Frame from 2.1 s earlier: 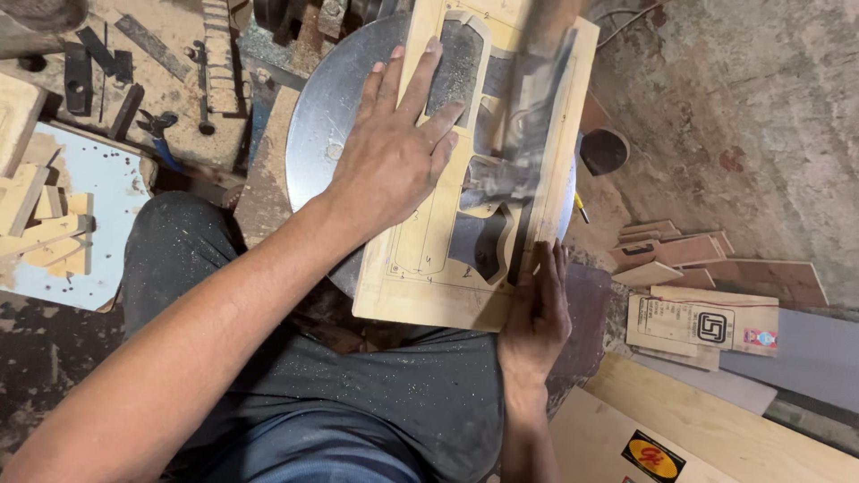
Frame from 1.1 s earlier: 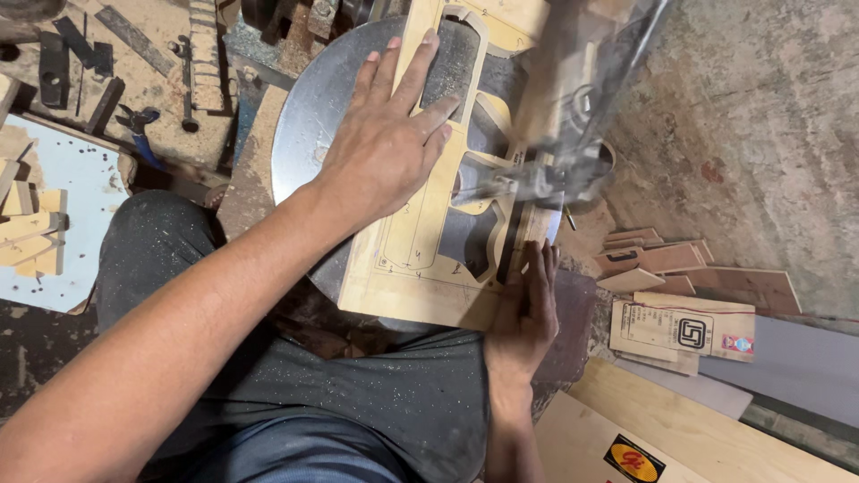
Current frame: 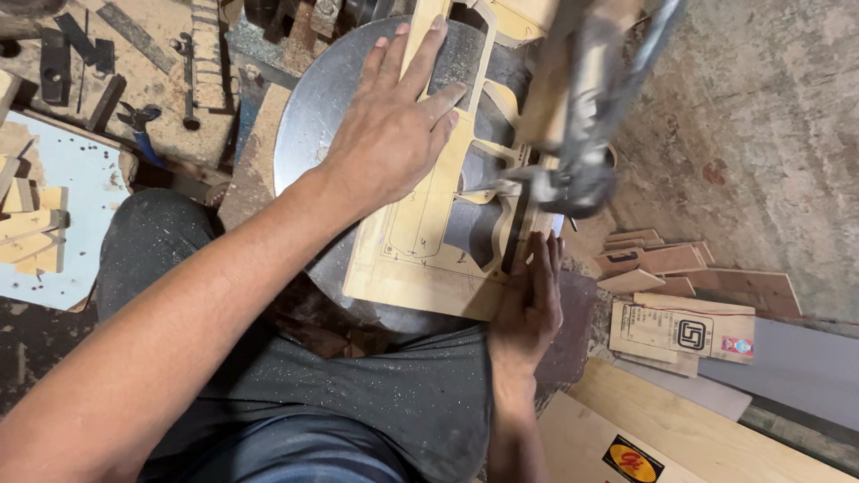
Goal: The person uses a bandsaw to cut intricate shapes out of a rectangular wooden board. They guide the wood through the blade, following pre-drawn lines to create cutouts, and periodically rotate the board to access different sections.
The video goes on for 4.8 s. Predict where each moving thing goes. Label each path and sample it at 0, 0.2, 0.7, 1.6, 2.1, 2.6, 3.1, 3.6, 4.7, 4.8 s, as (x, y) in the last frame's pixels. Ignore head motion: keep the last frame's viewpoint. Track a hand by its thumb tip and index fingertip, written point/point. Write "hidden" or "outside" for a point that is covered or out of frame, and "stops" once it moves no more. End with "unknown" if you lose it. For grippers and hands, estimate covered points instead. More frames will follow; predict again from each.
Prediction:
rectangular wooden board with cutouts: (478, 127) (478, 125) (477, 123) (476, 116) (473, 110) (475, 101) (478, 97) (482, 93) (488, 79) (486, 80)
left hand: (455, 117)/(456, 91) (456, 116)/(455, 90) (454, 113)/(456, 87) (449, 115)/(447, 70) (401, 300)/(413, 176) (401, 294)/(418, 170) (401, 291)/(419, 166) (401, 286)/(423, 160) (405, 274)/(428, 151) (407, 274)/(427, 149)
right hand: (524, 268)/(536, 236) (523, 267)/(537, 236) (523, 264)/(536, 232) (525, 254)/(538, 223) (523, 244)/(535, 213) (524, 240)/(535, 209) (524, 235)/(536, 209) (526, 233)/(538, 207) (530, 223)/(533, 204) (531, 221)/(537, 200)

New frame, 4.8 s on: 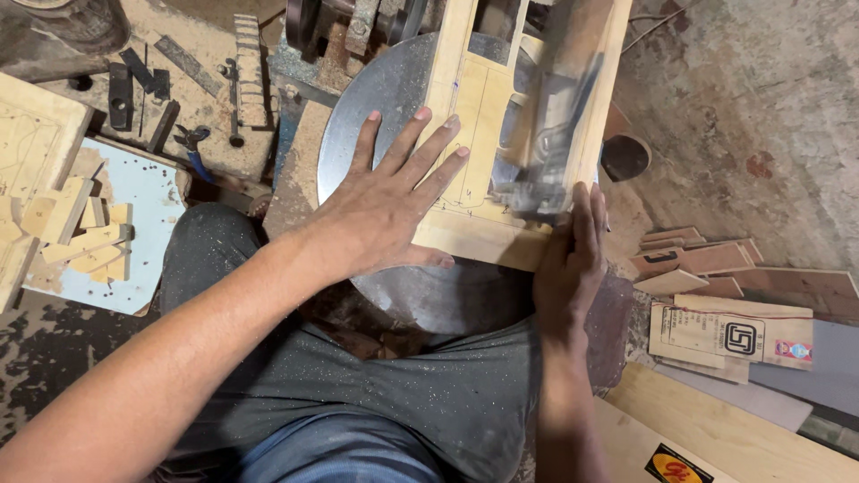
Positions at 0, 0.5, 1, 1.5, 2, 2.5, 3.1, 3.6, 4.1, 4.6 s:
rectangular wooden board with cutouts: (521, 78) (513, 74) (474, 82) (430, 79) (401, 81) (401, 83) (396, 83) (399, 78) (367, 94) (357, 133)
left hand: (447, 269)/(463, 148) (454, 262)/(455, 145) (412, 279)/(478, 158) (433, 275)/(480, 171) (442, 269)/(475, 178) (440, 271)/(478, 183) (451, 267)/(478, 174) (447, 266)/(478, 175) (470, 266)/(478, 169) (329, 36)/outside
right hand: (568, 215)/(573, 194) (474, 249)/(530, 213) (481, 237)/(534, 194) (475, 250)/(544, 205) (497, 243)/(541, 202) (489, 259)/(540, 212) (496, 247)/(540, 203) (495, 248)/(533, 206) (485, 248)/(528, 209) (493, 240)/(524, 203)

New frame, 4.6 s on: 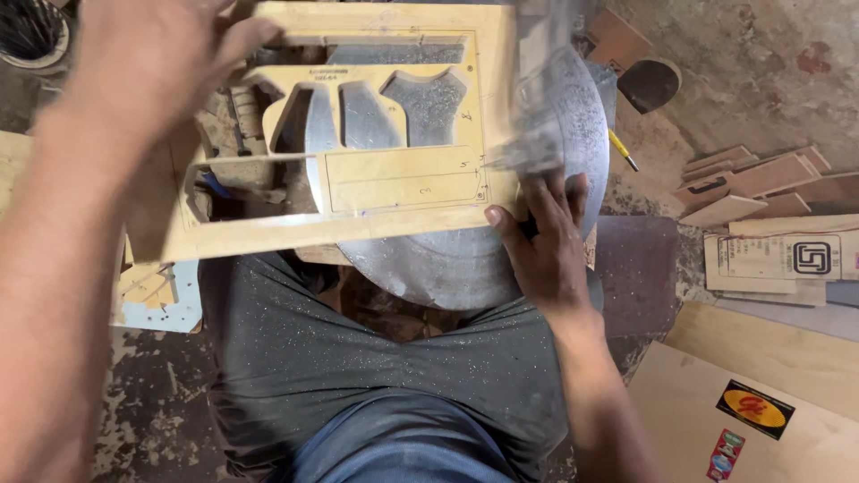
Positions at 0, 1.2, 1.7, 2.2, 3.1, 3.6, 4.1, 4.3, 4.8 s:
rectangular wooden board with cutouts: (326, 130) (358, 240) (394, 261) (411, 274) (410, 267) (416, 262) (415, 258) stops
left hand: (274, 39)/(242, 6) (254, 277)/(276, 284) (304, 333)/(327, 325) (331, 348)/(354, 340) (332, 341)/(357, 335) (332, 337)/(356, 332) (332, 333)/(355, 327) stops
right hand: (490, 208)/(515, 162) (503, 174)/(511, 163) (505, 167)/(511, 161) (506, 162)/(513, 123) (502, 157)/(516, 112) (507, 155)/(497, 142) (503, 152)/(497, 121) (500, 145)/(510, 97) (510, 136)/(510, 127)

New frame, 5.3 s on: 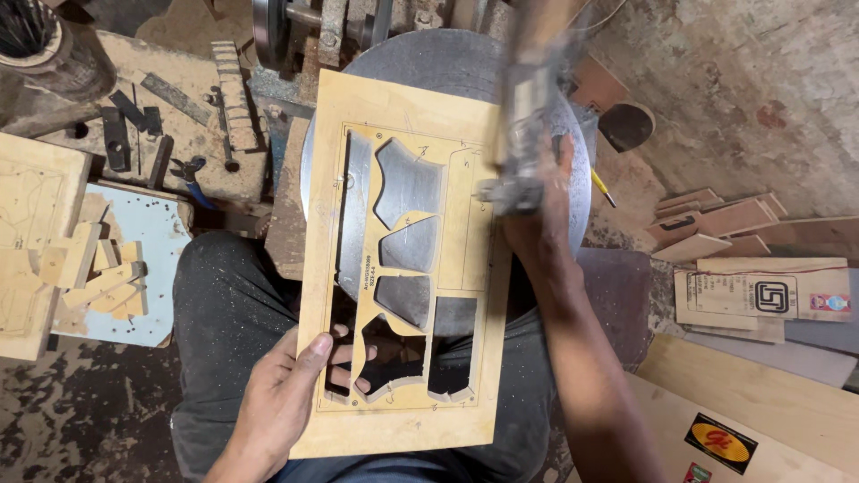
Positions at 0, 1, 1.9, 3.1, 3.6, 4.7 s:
rectangular wooden board with cutouts: (408, 266) (408, 252) (411, 240) (413, 225) (404, 220) (405, 203)
left hand: (323, 336)/(346, 331) (322, 326)/(346, 319) (326, 313)/(350, 305) (332, 298)/(355, 297) (326, 292)/(351, 293) (326, 272)/(352, 274)
right hand: (525, 147)/(551, 117) (541, 140)/(555, 120) (538, 125)/(549, 94) (536, 105)/(557, 76) (539, 109)/(554, 82) (504, 168)/(503, 167)

